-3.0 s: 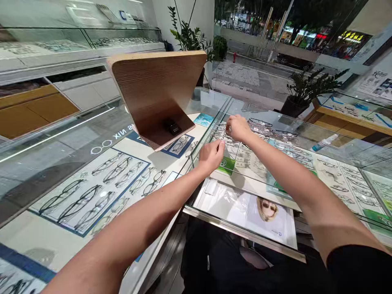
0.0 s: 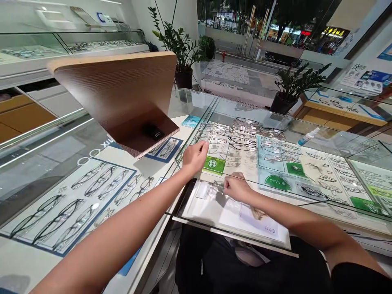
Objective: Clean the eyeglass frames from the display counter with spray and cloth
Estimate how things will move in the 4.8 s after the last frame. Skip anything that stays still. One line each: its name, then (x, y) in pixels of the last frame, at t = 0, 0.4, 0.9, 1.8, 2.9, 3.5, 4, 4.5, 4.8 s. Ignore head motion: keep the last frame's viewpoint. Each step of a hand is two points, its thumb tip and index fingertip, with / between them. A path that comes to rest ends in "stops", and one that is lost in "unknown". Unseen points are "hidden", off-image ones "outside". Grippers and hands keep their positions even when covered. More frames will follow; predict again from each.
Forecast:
thin metal eyeglasses: (217, 187) (230, 147) (210, 113) hidden hidden hidden hidden hidden hidden
dark thin-rimmed eyeglasses: hidden hidden hidden hidden hidden hidden (221, 166) (230, 201) (228, 128)
left hand: (208, 144)/(205, 155) (208, 144)/(206, 155) (214, 152)/(215, 151) stops
right hand: (227, 189)/(226, 189) (237, 159)/(236, 160) (217, 115)/(216, 116) (206, 162)/(208, 166) unknown

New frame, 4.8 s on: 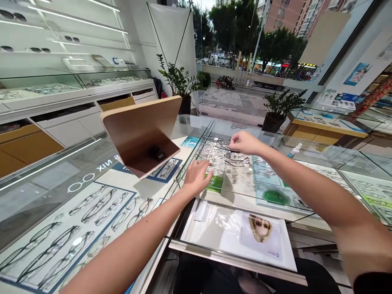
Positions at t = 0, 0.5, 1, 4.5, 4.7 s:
dark thin-rimmed eyeglasses: (223, 147) (212, 127) (210, 133) hidden hidden
right hand: (231, 148)/(233, 151) (217, 128)/(218, 130) (215, 135)/(215, 136) (300, 179)/(299, 174) (300, 179)/(300, 174)

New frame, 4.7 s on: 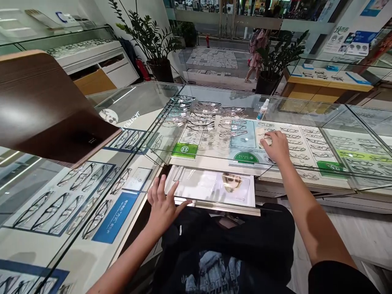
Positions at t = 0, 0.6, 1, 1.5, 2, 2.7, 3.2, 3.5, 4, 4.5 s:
white display drawer with poster: (211, 188) (213, 178) (215, 179) hidden hidden hidden hidden hidden hidden hidden
left hand: (188, 200)/(178, 182) (198, 174)/(182, 155) (201, 162)/(181, 146) (201, 160)/(186, 148) (201, 159)/(185, 148) (200, 160)/(186, 147) (175, 162)/(183, 147) (176, 163)/(185, 145) stops
right hand: (262, 139)/(264, 135) (268, 148)/(277, 137) (268, 148)/(276, 137) (268, 148)/(275, 137) (266, 151)/(269, 138) (268, 149)/(271, 137) stops

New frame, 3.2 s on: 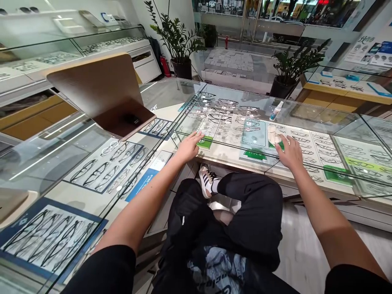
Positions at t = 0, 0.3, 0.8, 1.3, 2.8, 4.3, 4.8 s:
wire-rimmed eyeglasses with white tag: hidden hidden hidden (253, 135) (250, 115) (237, 86) (244, 87)
left hand: (196, 147)/(203, 135) (196, 147)/(205, 134) (195, 147)/(204, 134) (197, 149)/(203, 134) (249, 113)/(247, 116) (239, 84)/(235, 89) (244, 88)/(243, 92)
right hand: (277, 144)/(281, 135) (276, 143)/(280, 135) (276, 144)/(279, 135) (275, 143)/(279, 135) (277, 129)/(283, 119) (254, 96)/(254, 102) (242, 105)/(243, 90)

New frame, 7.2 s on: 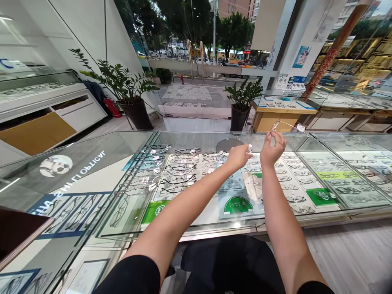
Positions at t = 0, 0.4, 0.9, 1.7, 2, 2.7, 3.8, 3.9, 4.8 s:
wire-rimmed eyeglasses with white tag: (276, 127) (241, 135) (225, 143) (219, 145) (218, 146) (216, 147) (215, 149) (220, 146) (254, 150)
small spray bottle: (246, 153) (194, 148) (197, 151) (194, 156) (187, 156) (186, 155) (197, 161) (199, 161) (80, 188)
left hand: (251, 155)/(250, 152) (206, 143)/(202, 146) (209, 149)/(206, 149) (191, 139)/(200, 161) (179, 137)/(192, 161) (178, 137)/(190, 160) (208, 152)/(201, 166) (211, 154)/(201, 166) (101, 186)/(94, 183)
right hand: (269, 133)/(266, 133) (238, 141)/(235, 142) (222, 150)/(220, 152) (217, 153)/(216, 155) (216, 155)/(215, 156) (214, 156)/(213, 158) (216, 155)/(215, 159) (220, 152)/(218, 155) (256, 155)/(254, 156)

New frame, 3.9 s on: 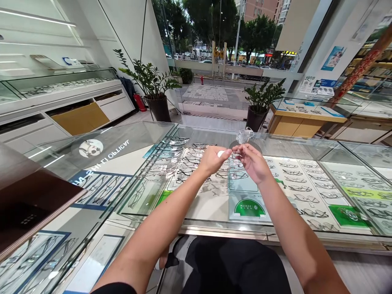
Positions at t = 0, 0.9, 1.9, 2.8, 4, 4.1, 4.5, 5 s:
wire-rimmed eyeglasses with white tag: (242, 142) (281, 149) (367, 241) (331, 259) (230, 151) (231, 152) (231, 156) (229, 161)
small spray bottle: (220, 154) (113, 164) (96, 179) stops
beige cleaning cloth: (273, 188) (273, 188) (273, 188) (259, 181) (234, 142) (232, 144) (238, 148) (238, 153)
left hand: (231, 149)/(219, 161) (129, 166)/(123, 162) (184, 191)/(171, 180) (253, 167)/(253, 171) (232, 141)/(225, 140) (232, 144)/(228, 140) (232, 147)/(232, 152) (235, 152)/(228, 150)
right hand: (242, 147)/(239, 151) (283, 154)/(279, 156) outside/(379, 232) (360, 260)/(348, 258) (234, 150)/(232, 154) (234, 152)/(232, 157) (233, 156)/(231, 160) (231, 159)/(228, 161)

